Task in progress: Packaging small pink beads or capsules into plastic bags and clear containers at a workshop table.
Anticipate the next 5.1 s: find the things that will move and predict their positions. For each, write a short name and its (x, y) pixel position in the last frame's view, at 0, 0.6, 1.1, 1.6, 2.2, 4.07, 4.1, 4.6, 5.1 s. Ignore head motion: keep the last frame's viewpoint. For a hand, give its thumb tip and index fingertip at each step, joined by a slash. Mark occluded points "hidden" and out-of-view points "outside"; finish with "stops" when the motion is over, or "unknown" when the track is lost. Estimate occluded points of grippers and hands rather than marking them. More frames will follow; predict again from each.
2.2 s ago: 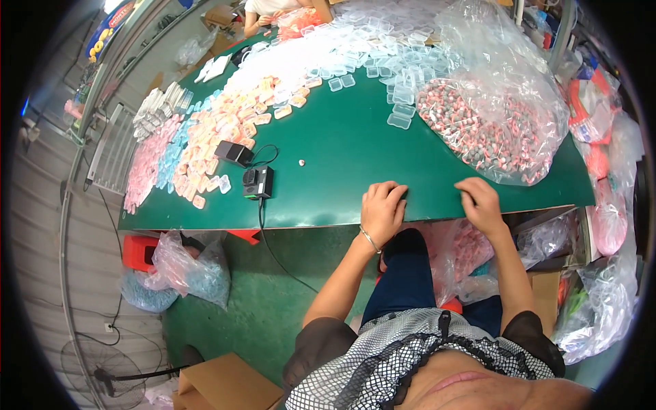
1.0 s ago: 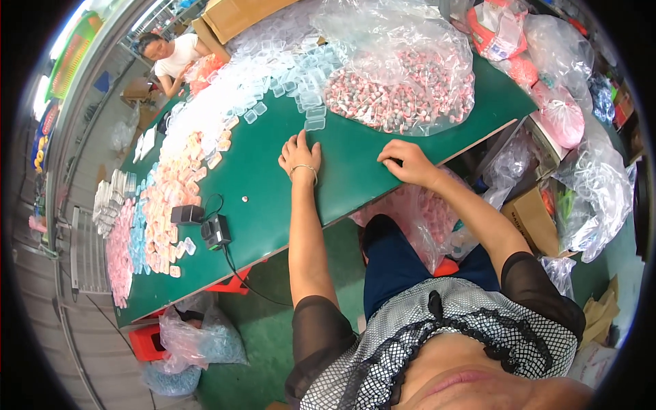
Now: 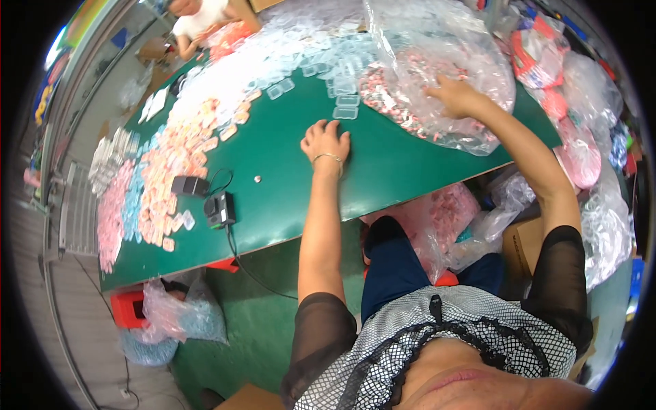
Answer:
large clear bag of pink and grey pieces: (439, 87) (444, 83) (439, 95) (436, 90) (435, 90) (347, 134) (349, 134) (335, 142) (332, 145)
small clear bag of orange pieces: (228, 38) (228, 38) (228, 38) (228, 38) (228, 38) (228, 38) (228, 38) (228, 38) (249, 63)
left hand: (346, 135)/(335, 123) (426, 102)/(407, 96) (412, 103)/(408, 97) (415, 93)/(413, 99) (418, 83)/(420, 82) (264, 187)/(259, 178) (265, 187)/(260, 179) (221, 157)/(219, 156) (254, 74)/(218, 68)
right hand: (448, 105)/(431, 93) (438, 133)/(423, 127) (438, 90)/(436, 88) (443, 89)/(438, 92) (463, 79)/(467, 48) (414, 55)/(398, 58) (416, 57)/(400, 60) (393, 73)/(381, 76) (384, 86)/(374, 88)

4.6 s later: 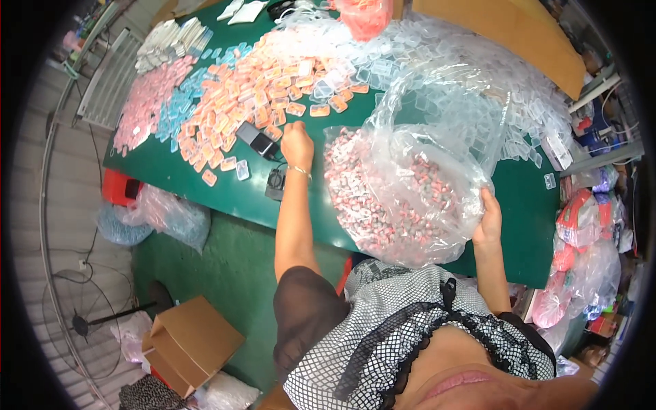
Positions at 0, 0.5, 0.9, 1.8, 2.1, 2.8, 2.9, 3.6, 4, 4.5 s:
large clear bag of pink and grey pieces: (407, 190) (405, 196) (402, 191) (429, 153) stops
small clear bag of orange pieces: (363, 15) (374, 47) (367, 50) (382, 44) stops
pile of small clear plastic containers: (456, 72) (456, 72) (456, 72) (475, 99) (471, 95) (469, 99) (458, 101) (477, 96) (467, 115) (496, 118)
left hand: (305, 131)/(304, 128) (378, 74)/(347, 41) (366, 57)/(354, 39) (440, 99)/(437, 79) (442, 98)/(440, 80) (439, 92)/(429, 75) (439, 93)/(428, 74) (437, 64)/(432, 50) (435, 31)/(425, 17) (473, 86)/(473, 77)
right hand: (484, 189)/(475, 180) (471, 200)/(464, 189) (436, 231)/(436, 213) (533, 76)/(541, 74) (518, 73)/(519, 69) (519, 86)/(516, 80) (510, 83)/(506, 78) (507, 88)/(499, 81) (518, 85)/(514, 83) (519, 106)/(515, 103)

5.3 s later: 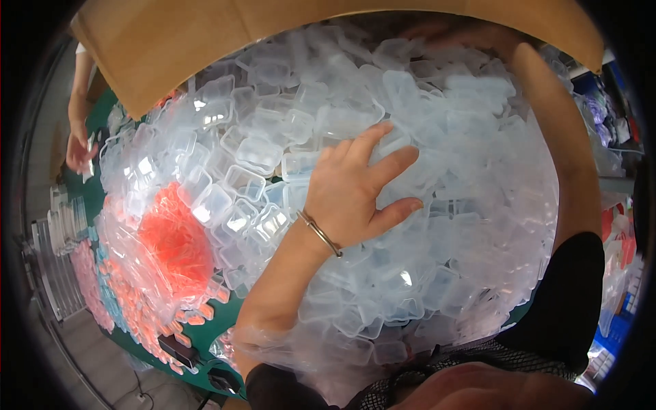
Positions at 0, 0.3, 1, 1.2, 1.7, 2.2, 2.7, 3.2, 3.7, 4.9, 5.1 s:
large clear bag of pink and grey pieces: (328, 361) (328, 361) (328, 361) (328, 361) (328, 361) (328, 361) (328, 361) (328, 397) outside (311, 381) (311, 388)
pile of small clear plastic containers: (390, 184) (380, 196) (417, 267) (415, 279) (455, 274) (491, 355) (464, 408) outside outside stops
left hand: (403, 201)/(411, 153) (302, 68)/(267, 30) (402, 147)/(364, 109) (393, 195)/(356, 152) (433, 220)/(390, 175) (440, 254)/(416, 191) outside/(282, 379) (297, 399)/(294, 394) outside outside outside/(308, 407)
right hand: outside outside (447, 138)/(447, 116) (437, 178)/(450, 149) (483, 169)/(472, 153) (483, 367)/(514, 350) (453, 343)/(486, 328) (433, 366)/(462, 356) (428, 368)/(438, 362) (380, 399)/(372, 398) outside

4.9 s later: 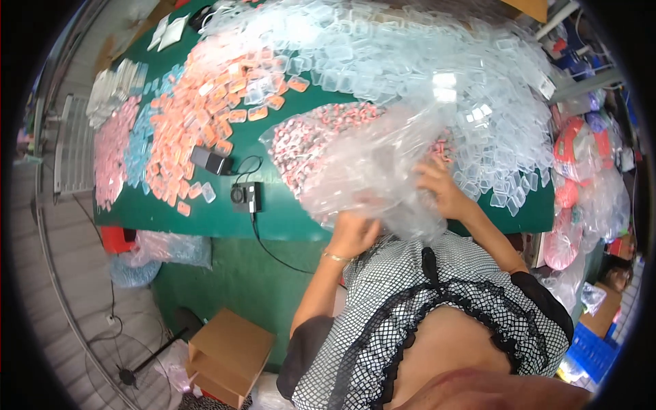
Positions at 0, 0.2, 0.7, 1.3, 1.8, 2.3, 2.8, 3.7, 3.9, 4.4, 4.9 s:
large clear bag of pink and grey pieces: (359, 164) (360, 163) (362, 162) (357, 164) (361, 160) (364, 158) (368, 153) (356, 153) (359, 144) (344, 123) (312, 182)
left hand: (377, 222)/(380, 208) (360, 221)/(348, 200) (343, 225)/(348, 212) (395, 177)/(393, 159) (369, 207)/(357, 181) (392, 197)/(393, 188) (389, 184)/(394, 173) (293, 159)/(273, 154) (296, 155)/(274, 156) (249, 137)/(252, 123) (209, 178)/(224, 157)
right hand: (422, 194)/(417, 180) (417, 212)/(404, 205) (398, 234)/(389, 231) (405, 169)/(405, 129) (420, 118)/(414, 96) (448, 131)/(442, 97) (480, 147)/(456, 112) (435, 134)/(426, 132) (442, 127)/(432, 124) (436, 46)/(418, 29) (496, 48)/(457, 29)

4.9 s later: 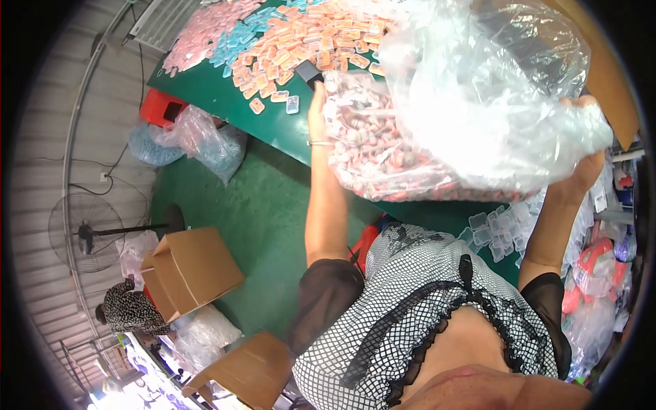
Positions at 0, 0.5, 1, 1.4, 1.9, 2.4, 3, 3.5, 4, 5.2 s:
large clear bag of pink and grey pieces: (441, 128) (419, 185) (399, 186) (408, 190) (411, 199) (406, 198) (406, 190) (406, 188) (394, 182) (423, 149)
pile of small clear plastic containers: (502, 225) (502, 225) (502, 225) (502, 225) (502, 225) (509, 126) (522, 115) stops
left hand: (327, 81)/(349, 75) (323, 129)/(337, 125) (309, 115)/(320, 112) (344, 121)/(342, 122) (401, 162)/(405, 152) (469, 165)/(469, 157) (330, 150)/(326, 143) (324, 142)/(333, 138) (251, 118)/(291, 106) (367, 134)/(365, 132)
right hand: (592, 123)/(575, 97) (523, 210)/(510, 211) (487, 206)/(480, 199) (478, 237)/(470, 237) (466, 253)/(464, 246) (478, 247)/(468, 248) (487, 243)/(470, 237) (497, 236)/(480, 222) (516, 209)/(507, 200) (499, 209)/(492, 209)

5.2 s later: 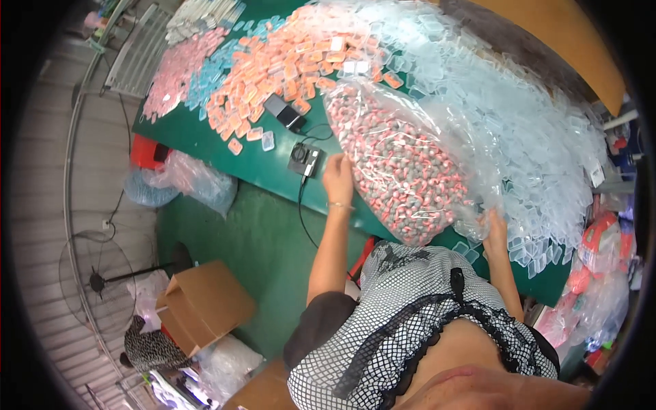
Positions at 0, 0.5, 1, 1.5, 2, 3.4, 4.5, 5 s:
large clear bag of pink and grey pieces: (405, 164) (408, 162) (417, 163) (422, 164) (420, 152) (398, 163) (417, 147) (417, 152)
left hand: (347, 158)/(345, 156) (351, 136)/(350, 136) (331, 109)/(338, 116) (334, 62)/(335, 67) (311, 34)/(313, 45) (342, 167)/(342, 161) (402, 54)/(399, 54) (380, 54)/(381, 43)
right hand: (492, 210)/(485, 211) (490, 204)/(485, 199) (487, 191)/(480, 180) (455, 204)/(442, 196) (450, 199)/(434, 191) (465, 200)/(448, 197) (460, 191)/(444, 184) (460, 192)/(443, 185)

